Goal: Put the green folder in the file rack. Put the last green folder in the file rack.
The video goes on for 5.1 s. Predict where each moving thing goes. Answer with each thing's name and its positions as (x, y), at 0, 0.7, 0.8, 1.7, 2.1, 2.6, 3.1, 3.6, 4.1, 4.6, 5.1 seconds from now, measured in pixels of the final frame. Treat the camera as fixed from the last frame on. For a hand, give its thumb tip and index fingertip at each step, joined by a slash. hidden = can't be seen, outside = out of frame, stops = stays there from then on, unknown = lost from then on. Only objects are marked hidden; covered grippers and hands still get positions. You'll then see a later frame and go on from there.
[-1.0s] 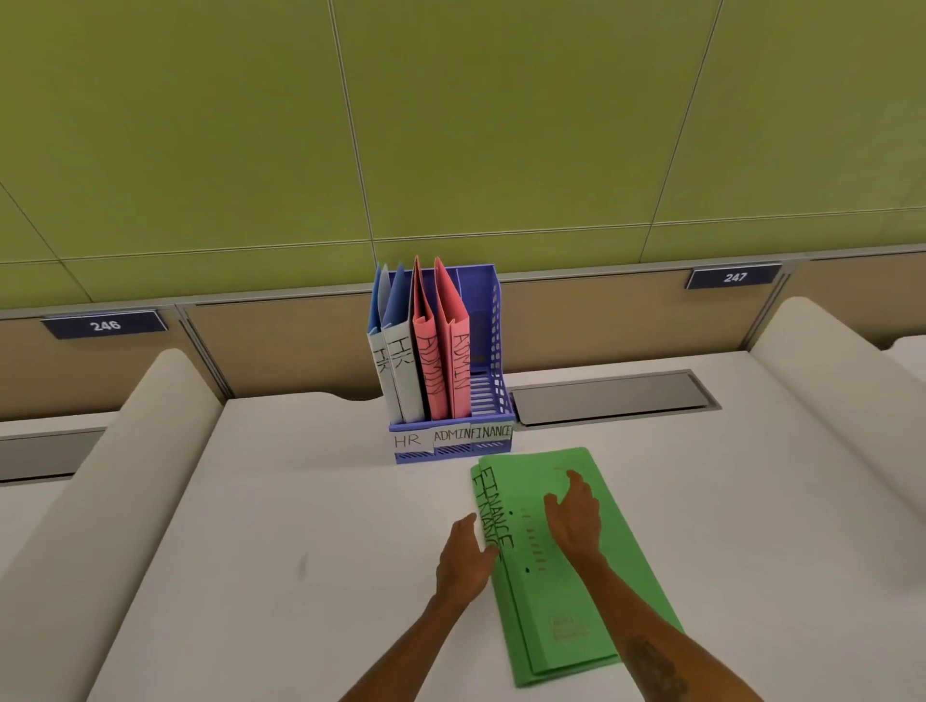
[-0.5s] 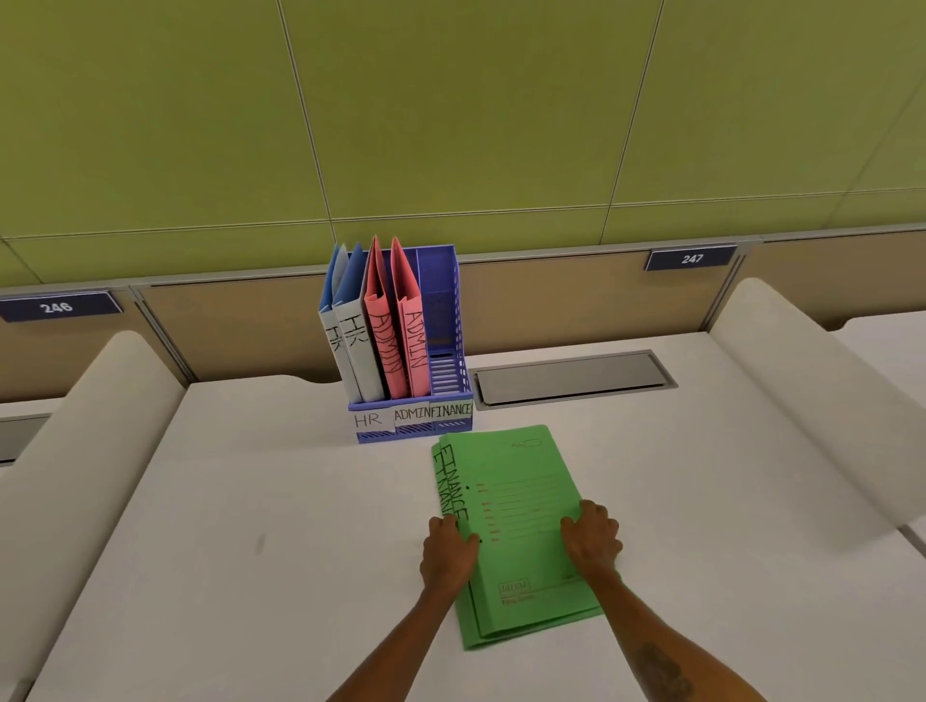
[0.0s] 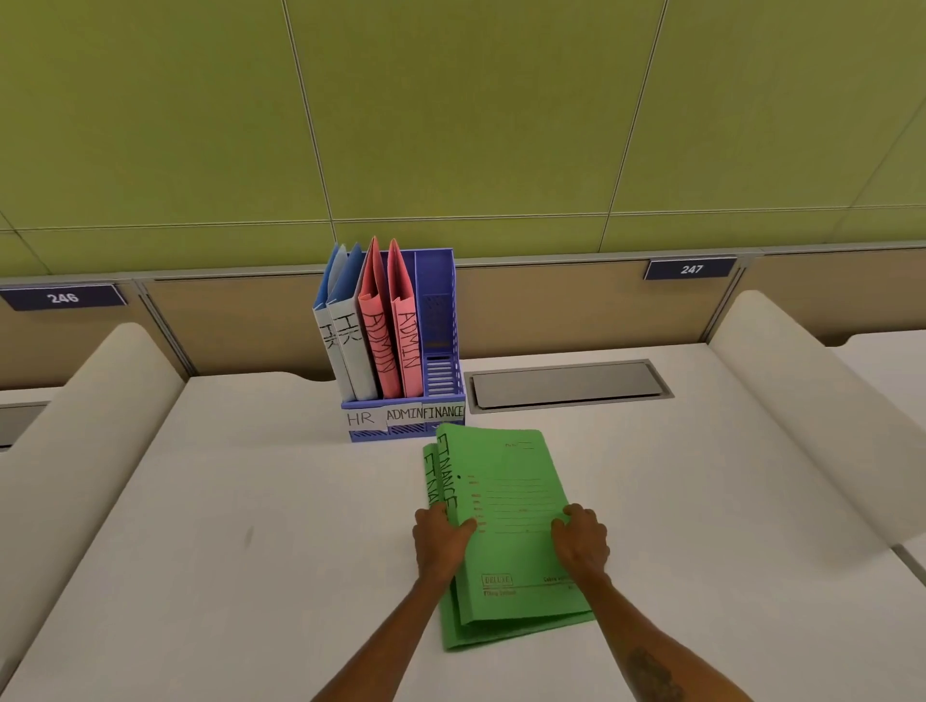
green FINANCE folder: (511, 518) (526, 482) (525, 463) (492, 316) (462, 289) (444, 269) (442, 302) (440, 317) (431, 325) stops
green FINANCE folder: (454, 615) (454, 615) (454, 615) (454, 615) (454, 615) (454, 615) (454, 615) (454, 615) (454, 615) (454, 615) (486, 531)
left hand: (476, 521)/(453, 509) (507, 490)/(474, 447) (508, 478)/(477, 435) (498, 431)/(459, 383) (456, 413)/(438, 369) (435, 399)/(425, 359) (432, 407)/(425, 376) (427, 426)/(421, 397) (427, 459)/(414, 431) (437, 523)/(418, 497) (449, 532)/(442, 525)
right hand: (560, 522)/(567, 511) (514, 423)/(533, 430) (495, 398)/(519, 406) (470, 346)/(484, 336) (440, 316)/(449, 302) (422, 289)/(429, 280) (420, 318)/(430, 309) (417, 345)/(430, 336) (435, 385)/(453, 356) (529, 500)/(553, 484) (537, 522)/(555, 508)

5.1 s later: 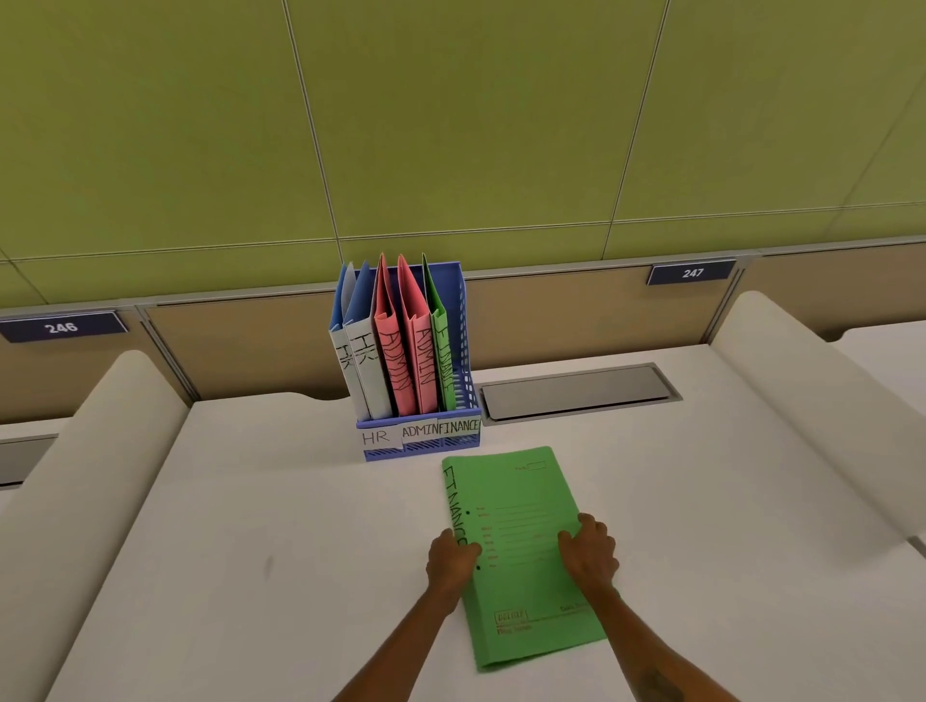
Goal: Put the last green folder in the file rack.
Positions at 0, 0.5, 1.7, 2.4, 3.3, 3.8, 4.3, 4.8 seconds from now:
green FINANCE folder: (524, 550) (527, 534) (533, 409) (510, 322) (477, 300) (477, 332) stops
left hand: (478, 550)/(469, 544) (506, 554)/(473, 496) (526, 494)/(503, 452) (499, 438)/(485, 398) (455, 398)/(458, 363) (458, 406)/(457, 372) (449, 416)/(448, 382) (445, 418)/(442, 383)
right hand: (565, 535)/(581, 519) (570, 533)/(585, 521) (511, 405)/(525, 407) (497, 347)/(504, 333) (458, 315)/(466, 303) (457, 346)/(466, 335) (452, 357)/(461, 348) (450, 363)/(463, 354)

